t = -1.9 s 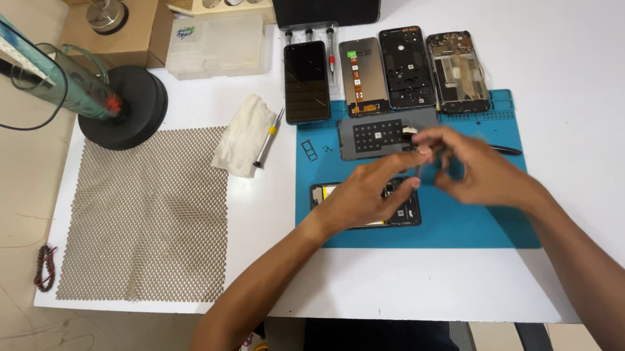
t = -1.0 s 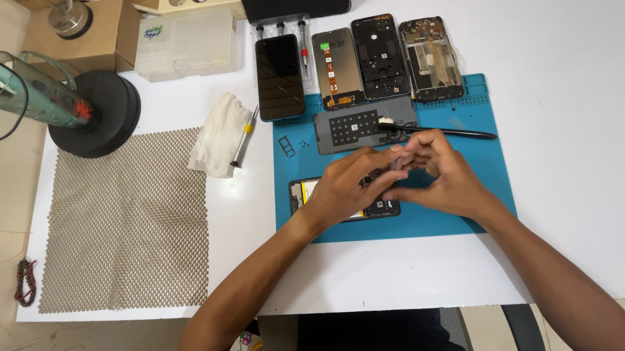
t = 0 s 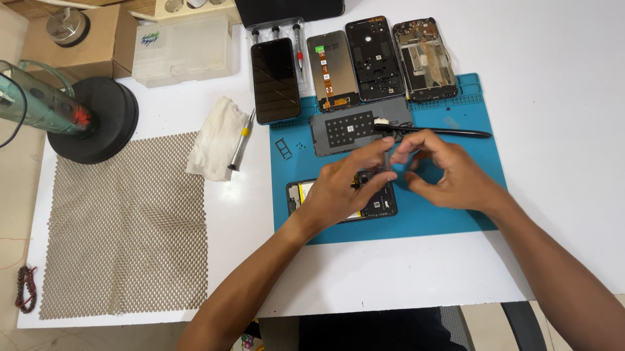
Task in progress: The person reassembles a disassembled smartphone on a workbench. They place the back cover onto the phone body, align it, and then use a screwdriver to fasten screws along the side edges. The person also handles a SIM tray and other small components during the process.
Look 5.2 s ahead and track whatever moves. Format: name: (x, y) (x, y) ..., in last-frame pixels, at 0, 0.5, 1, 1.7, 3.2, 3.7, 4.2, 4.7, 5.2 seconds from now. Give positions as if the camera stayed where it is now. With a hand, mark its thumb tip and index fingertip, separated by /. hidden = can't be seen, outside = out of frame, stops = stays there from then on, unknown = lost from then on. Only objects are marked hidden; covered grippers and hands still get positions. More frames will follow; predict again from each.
silver screwdriver with orange band: (387, 168) (386, 170) (403, 192) (395, 185) (394, 182) (394, 181) (395, 184) hidden hidden
left hand: (392, 182)/(386, 141) (392, 186)/(385, 136) (394, 209)/(409, 182) (404, 204)/(400, 171) (398, 196)/(393, 168) (400, 203)/(401, 157) (398, 206)/(401, 162) (407, 222)/(411, 189) (403, 212)/(410, 190)
right hand: (404, 179)/(400, 153) (404, 191)/(397, 176) (411, 206)/(391, 179) (394, 203)/(395, 167) (399, 206)/(393, 167) (407, 201)/(390, 165) (405, 211)/(383, 162) (405, 231)/(393, 183) (402, 220)/(399, 186)

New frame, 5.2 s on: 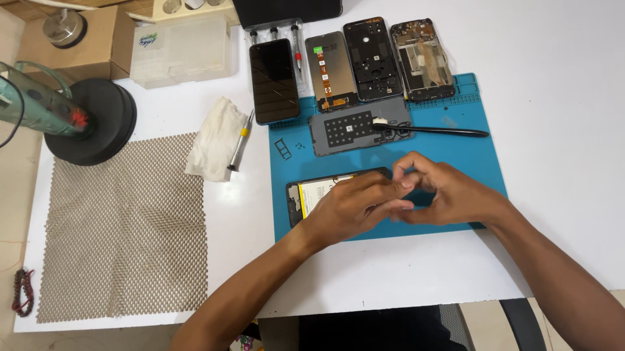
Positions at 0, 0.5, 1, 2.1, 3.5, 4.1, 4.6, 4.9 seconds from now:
silver screwdriver with orange band: hidden hidden (396, 195) (396, 197) (368, 187) (374, 196) (380, 199) (384, 202)
left hand: (403, 212)/(409, 190) (406, 210)/(405, 178) (408, 219)/(403, 177) (401, 214)/(398, 192) (373, 205)/(361, 157) (376, 212)/(375, 173) (382, 224)/(389, 198) (388, 225)/(390, 190)
right hand: (401, 220)/(398, 186) (399, 219)/(402, 179) (402, 216)/(402, 175) (402, 215)/(395, 178) (395, 220)/(395, 205) (397, 217)/(393, 204) (396, 219)/(390, 204) (383, 223)/(385, 186)

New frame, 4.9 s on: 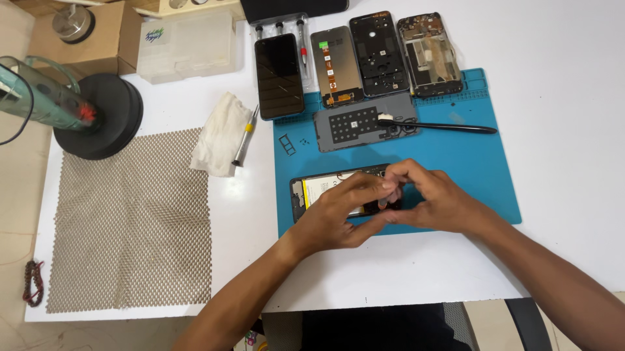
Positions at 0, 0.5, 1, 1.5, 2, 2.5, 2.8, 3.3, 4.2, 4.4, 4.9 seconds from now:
silver screwdriver with orange band: (384, 199) (381, 198) (383, 194) (376, 197) (380, 198) (363, 185) (365, 189) (370, 198) (362, 196) (366, 199) (364, 192)
left hand: (388, 222)/(390, 188) (384, 215)/(379, 190) (386, 212)/(381, 187) (389, 219)/(382, 180) (383, 219)/(387, 183) (370, 204)/(362, 156) (369, 208)/(369, 164) (381, 223)/(376, 180) (373, 211)/(369, 181) (366, 209)/(368, 187) (368, 206)/(367, 179)
right hand: (383, 220)/(386, 183) (386, 214)/(392, 179) (385, 222)/(382, 177) (391, 211)/(378, 182) (392, 213)/(377, 183) (390, 215)/(375, 191) (389, 214)/(373, 193) (378, 222)/(374, 177) (370, 224)/(379, 189) (373, 217)/(374, 185) (378, 219)/(378, 185)

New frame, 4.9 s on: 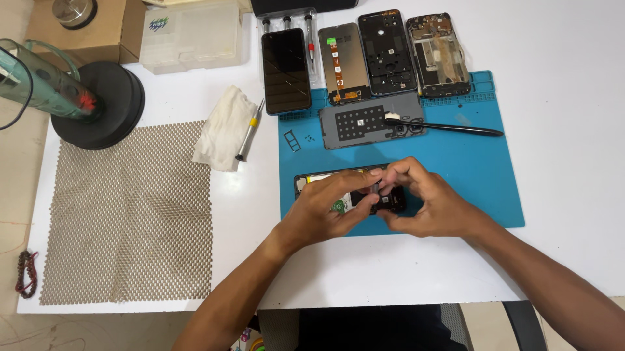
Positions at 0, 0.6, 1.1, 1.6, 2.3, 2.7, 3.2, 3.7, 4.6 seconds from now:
opened smartphone with white battery: (350, 191) (350, 191) (350, 191) (350, 191) (343, 197) (352, 188) (363, 175) (371, 176) (351, 162)
silver screwdriver with orange band: (375, 190) (376, 195) (376, 192) (345, 164) (266, 173) stops
left hand: (378, 204)/(379, 177) (382, 217)/(378, 181) (380, 210)/(380, 174) (360, 178)/(343, 139) (276, 193)/(264, 139) (337, 203)/(334, 167) (338, 198)/(353, 179) (341, 195)/(361, 181) (335, 180)/(339, 161)
right hand: (385, 218)/(388, 183) (382, 213)/(384, 181) (386, 210)/(381, 187) (384, 213)/(380, 194) (390, 229)/(381, 161) (400, 212)/(392, 154) (426, 176)/(421, 140) (421, 168)/(415, 147) (415, 200)/(411, 189)

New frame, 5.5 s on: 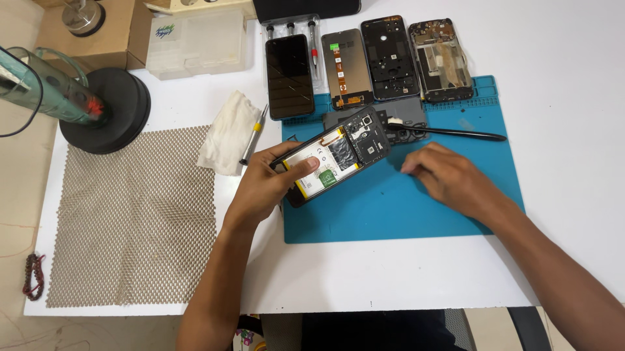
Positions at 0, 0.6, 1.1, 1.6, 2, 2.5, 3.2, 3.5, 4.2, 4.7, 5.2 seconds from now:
opened smartphone with white battery: (330, 157) (329, 157) (324, 152) (315, 137) (290, 119) (286, 118) (298, 124) (306, 124) (376, 143) (379, 149) (381, 152)
left hand: (316, 164)/(315, 153) (313, 161)/(312, 149) (308, 157)/(309, 146) (287, 142)/(297, 138) (259, 131)/(275, 122) (257, 134)/(273, 123) (269, 138)/(283, 129) (279, 136)/(290, 127) (363, 170)/(361, 135) (367, 182)/(359, 136) (369, 186)/(364, 141)
right hand: (409, 173)/(409, 169) (411, 168)/(410, 165) (405, 185)/(408, 185) (395, 201)/(390, 206) (377, 179)/(365, 181) (309, 150)/(307, 141) (323, 161)/(320, 153) (324, 159)/(323, 153) (406, 138)/(390, 134) (408, 145)/(416, 112) (407, 144)/(408, 137)

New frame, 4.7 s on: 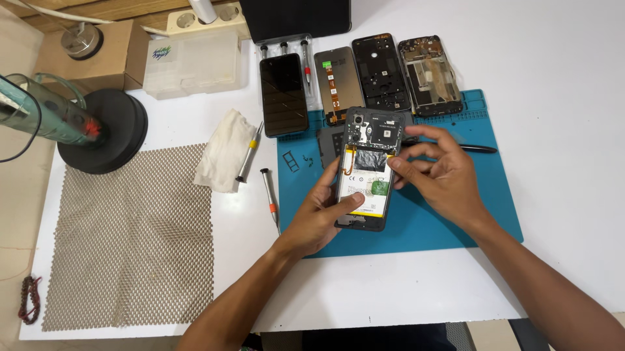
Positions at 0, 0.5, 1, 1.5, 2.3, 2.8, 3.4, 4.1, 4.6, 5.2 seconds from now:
opened smartphone with white battery: (369, 169) (371, 172) (367, 173) (378, 184) (372, 187) (343, 157) (334, 163) (306, 149) (283, 143) (279, 143)
left hand: (359, 200)/(351, 155) (362, 204)/(356, 159) (355, 196)/(353, 154) (343, 214)/(381, 183) (334, 208)/(375, 184) (339, 181)/(336, 146) (328, 178)/(325, 148) (300, 161)/(300, 141) (276, 153)/(282, 136) (275, 156)/(273, 132)
right hand: (398, 164)/(404, 131) (397, 163)/(398, 156) (411, 156)/(402, 155) (420, 150)/(408, 140) (433, 146)/(423, 140) (390, 196)/(385, 180) (410, 166)/(412, 161) (360, 205)/(362, 201) (346, 210)/(335, 202) (315, 168)/(306, 155)

